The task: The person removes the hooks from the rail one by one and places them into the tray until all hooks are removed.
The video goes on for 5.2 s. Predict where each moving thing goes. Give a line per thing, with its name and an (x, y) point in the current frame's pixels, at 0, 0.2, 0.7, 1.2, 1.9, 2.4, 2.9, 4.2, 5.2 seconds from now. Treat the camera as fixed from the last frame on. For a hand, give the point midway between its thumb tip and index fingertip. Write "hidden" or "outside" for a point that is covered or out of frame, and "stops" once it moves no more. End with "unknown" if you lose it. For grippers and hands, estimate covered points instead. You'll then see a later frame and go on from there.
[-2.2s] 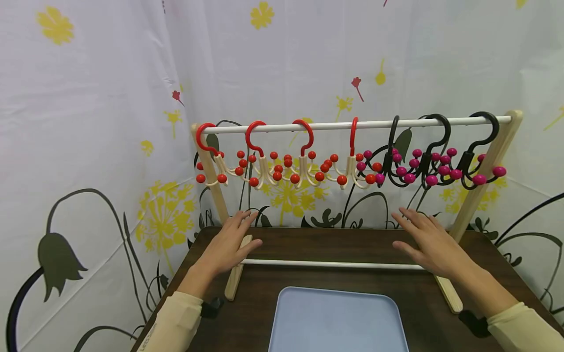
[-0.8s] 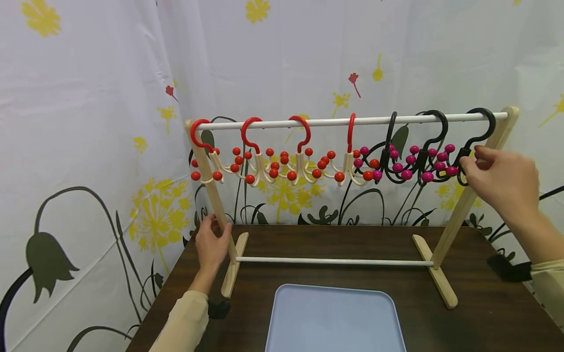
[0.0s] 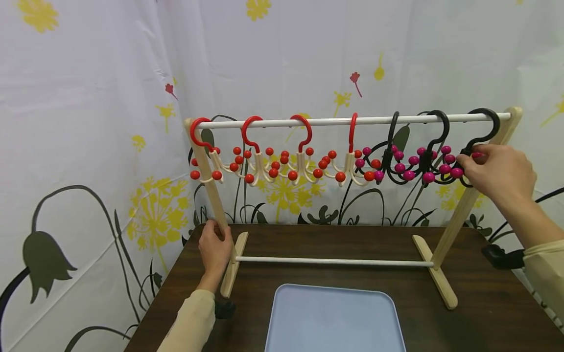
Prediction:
black hook with magenta balls: (465, 155) (466, 154) (474, 137) (490, 149) (478, 239) (405, 294) (387, 306) (379, 305) (379, 305)
right hand: (452, 153) (452, 151) (456, 142) (469, 148) (457, 238) (390, 288) (372, 305) (385, 296) (427, 152)

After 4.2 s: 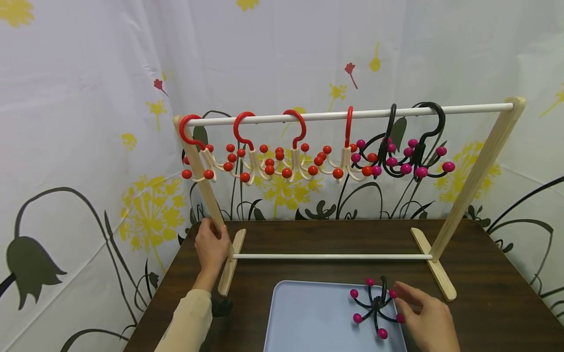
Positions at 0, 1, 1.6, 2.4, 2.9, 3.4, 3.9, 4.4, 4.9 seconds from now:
black hook with magenta balls: (419, 154) (419, 154) (418, 152) (438, 142) (466, 144) (463, 232) (436, 310) (403, 330) (396, 331)
right hand: (383, 293) (426, 146) (403, 151) (422, 141) (449, 145) (447, 230) (422, 311) (391, 330) (383, 327)

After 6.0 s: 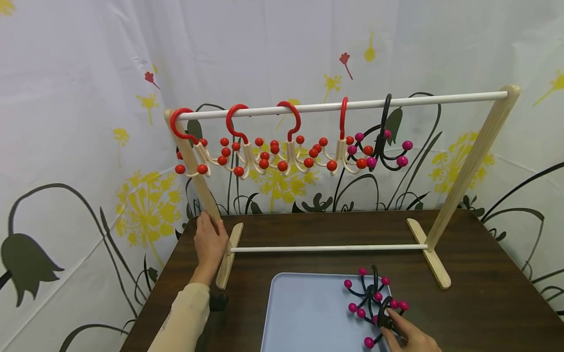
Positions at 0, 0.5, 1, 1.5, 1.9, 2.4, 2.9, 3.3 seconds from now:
black hook with magenta balls: (380, 144) (380, 144) (380, 144) (380, 144) (380, 144) (382, 142) (386, 133) (391, 124)
right hand: (374, 324) (394, 321) (418, 233) (390, 154) (370, 141) (368, 141) (372, 135) (378, 126)

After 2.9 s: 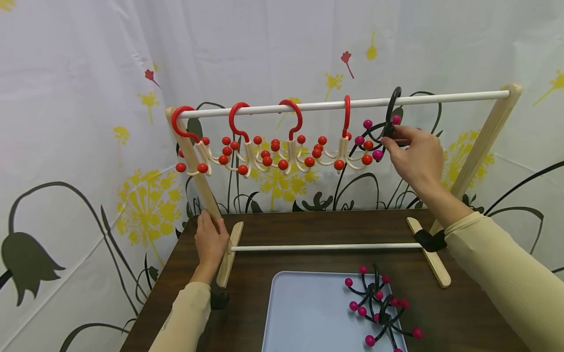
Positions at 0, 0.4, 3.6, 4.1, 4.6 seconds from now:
black hook with magenta balls: (388, 132) (392, 123) hidden hidden (381, 348)

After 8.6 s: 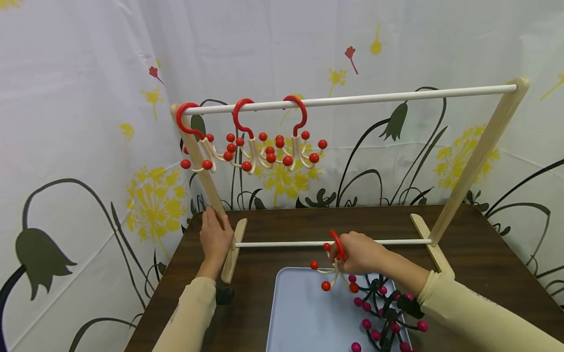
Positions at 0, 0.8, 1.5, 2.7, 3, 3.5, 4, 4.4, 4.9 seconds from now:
red and cream hook: (339, 262) (341, 279) (342, 283) stops
red and cream hook: (296, 145) (296, 145) (296, 145) (296, 145) (296, 145) (301, 145) (305, 140) (318, 124) (339, 166)
right hand: (324, 262) (327, 279) (335, 280) (300, 155) (290, 140) (289, 145) (292, 141) (305, 128) (325, 169)

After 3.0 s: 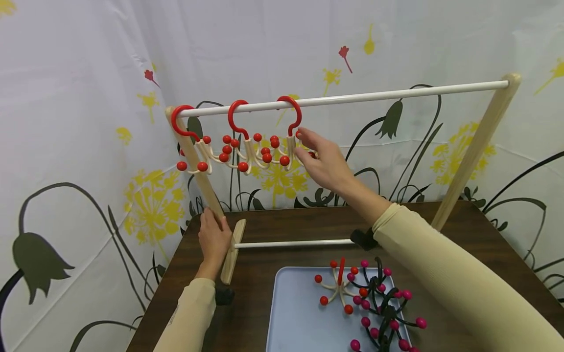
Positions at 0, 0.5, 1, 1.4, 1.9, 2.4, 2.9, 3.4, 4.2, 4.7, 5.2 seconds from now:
red and cream hook: (292, 145) (296, 145) (300, 140) (312, 124) (333, 165) (329, 280) (326, 311) (329, 306) stops
right hand: (285, 140) (284, 145) (287, 141) (299, 128) (320, 169) (314, 278) (311, 311) (312, 306) (315, 295) (317, 290) (315, 260)

